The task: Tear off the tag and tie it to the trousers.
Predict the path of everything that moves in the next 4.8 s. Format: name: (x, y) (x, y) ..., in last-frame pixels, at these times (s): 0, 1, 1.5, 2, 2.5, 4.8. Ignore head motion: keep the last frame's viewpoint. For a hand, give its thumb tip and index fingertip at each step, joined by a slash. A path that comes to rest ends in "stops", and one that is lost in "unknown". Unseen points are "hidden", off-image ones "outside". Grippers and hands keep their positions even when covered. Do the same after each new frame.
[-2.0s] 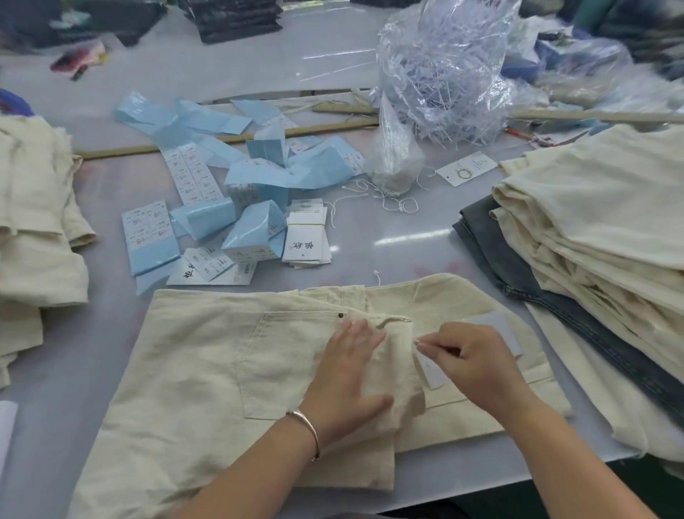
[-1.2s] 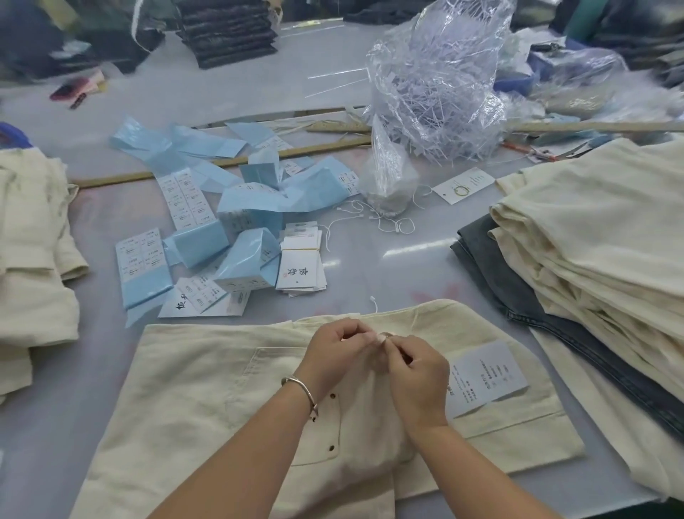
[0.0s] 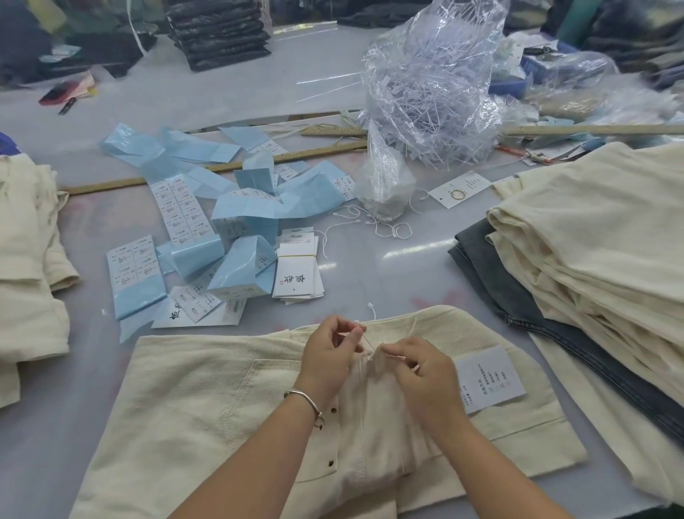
beige trousers: (321, 423) (303, 412) (303, 409) (300, 412) (296, 415) hidden
white printed hang tag: (483, 380) (452, 368) (446, 367) (448, 381) (447, 380) hidden
white tag string: (369, 345) (394, 356) (396, 355) (400, 358) (398, 357) hidden
left hand: (358, 331)/(359, 335) (387, 351)/(392, 357) (391, 353)/(394, 359) (396, 355)/(399, 363) (394, 357)/(395, 367) unknown
right hand: (393, 356)/(379, 348) (411, 363)/(410, 358) (417, 373)/(425, 365) (407, 355)/(404, 347) (403, 361)/(398, 355) unknown

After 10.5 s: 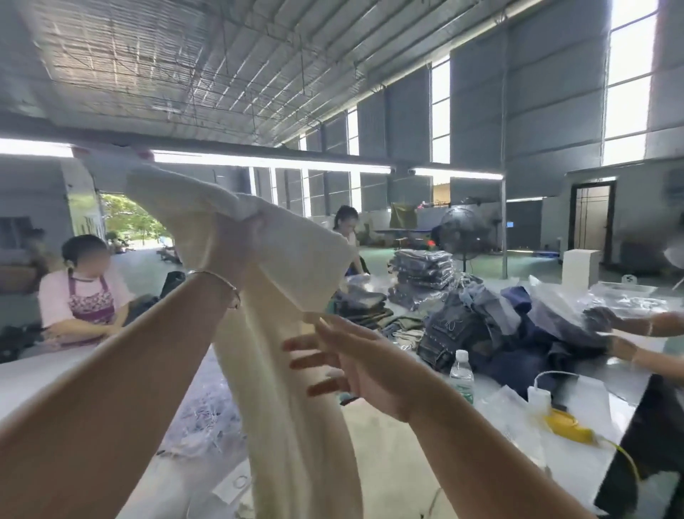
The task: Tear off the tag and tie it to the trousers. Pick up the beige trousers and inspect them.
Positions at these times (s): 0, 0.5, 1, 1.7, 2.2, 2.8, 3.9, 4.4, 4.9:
beige trousers: hidden (314, 337) (384, 451) (380, 471) (294, 468) stops
right hand: (311, 327)/(294, 324) (386, 289)/(351, 306) (449, 397)/(458, 398) (477, 436)/(465, 380) outside unknown

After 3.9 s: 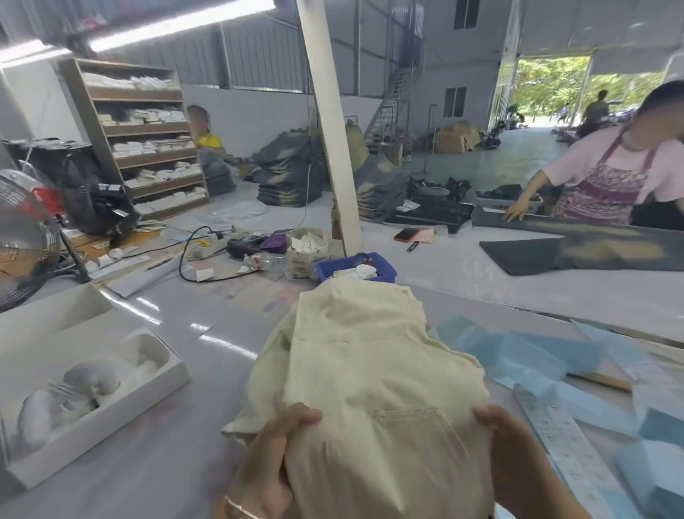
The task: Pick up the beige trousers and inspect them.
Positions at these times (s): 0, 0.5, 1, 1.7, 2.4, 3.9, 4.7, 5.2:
beige trousers: (385, 412) (559, 518) outside hidden hidden outside outside outside

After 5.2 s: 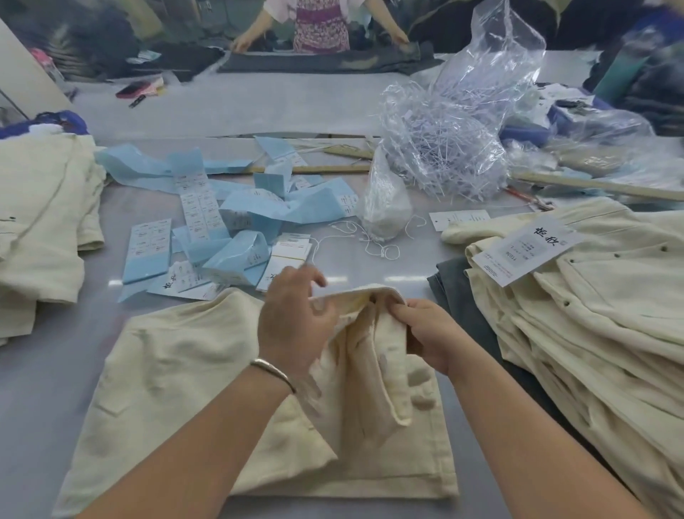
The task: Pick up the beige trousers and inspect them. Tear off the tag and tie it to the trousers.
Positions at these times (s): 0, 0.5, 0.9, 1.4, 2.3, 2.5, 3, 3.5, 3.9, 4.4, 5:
beige trousers: (273, 401) (271, 404) (266, 400) (262, 402) (251, 402) (250, 401) (294, 366) stops
blue sheet of sticker labels: (147, 250) (147, 250) (147, 250) (147, 250) (147, 250) (147, 250) (147, 250) (147, 250) (144, 246) (142, 250) (128, 253)
small white sticker label: hidden hidden hidden hidden hidden hidden hidden (128, 240) (142, 240) (139, 242) (124, 240)
left hand: (323, 306)/(322, 297) (387, 347)/(389, 343) (387, 324)/(389, 324) (399, 362)/(406, 347) (400, 383)/(407, 377) (400, 380)/(408, 384) (187, 320)/(196, 312) (102, 275)/(102, 274) (142, 265)/(131, 247) (127, 251)/(126, 244) (121, 249)/(125, 238)
right hand: (385, 304)/(379, 319) (395, 312)/(380, 318) (388, 338)/(396, 338) (398, 361)/(395, 376) (424, 390)/(419, 375) (424, 396)/(422, 384) (320, 335)/(312, 331) (155, 256)/(148, 255) (151, 249)/(153, 248) (148, 255)/(165, 225) (118, 244)/(123, 237)

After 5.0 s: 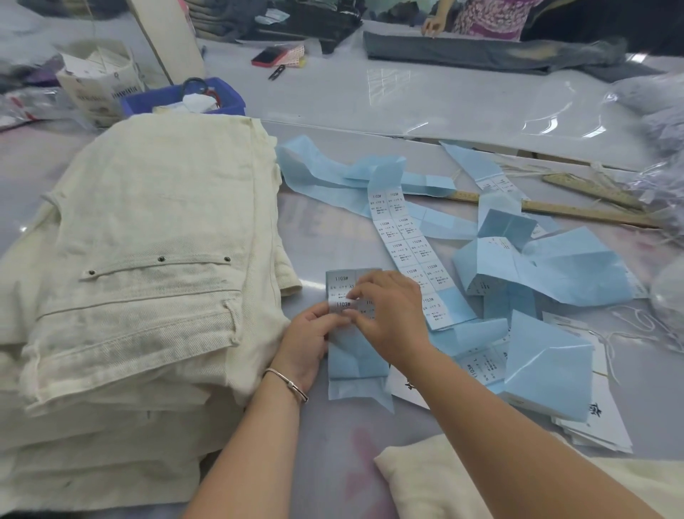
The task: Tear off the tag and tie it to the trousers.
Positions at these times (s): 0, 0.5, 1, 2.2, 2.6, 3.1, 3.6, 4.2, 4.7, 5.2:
small white sticker label: (366, 310) (369, 316) (373, 319) outside outside outside (620, 472) (646, 497) outside outside
white printed hang tag: (598, 401) (598, 401) (598, 401) (598, 401) (598, 401) (598, 401) (598, 401) (603, 403) (627, 403) outside
left hand: (351, 317)/(361, 303) (344, 299)/(360, 305) (340, 298)/(354, 300) outside (679, 465)/outside (618, 411)/(682, 453) (586, 419)/(588, 430) (616, 440)/(627, 444) (664, 457)/(682, 463) outside
right hand: (344, 307)/(349, 295) (345, 305)/(354, 298) (366, 305)/(365, 305) outside (594, 426)/(589, 390) (592, 423)/(587, 395) (611, 442)/(602, 411) (620, 434)/(615, 422) (676, 460)/(682, 463) outside

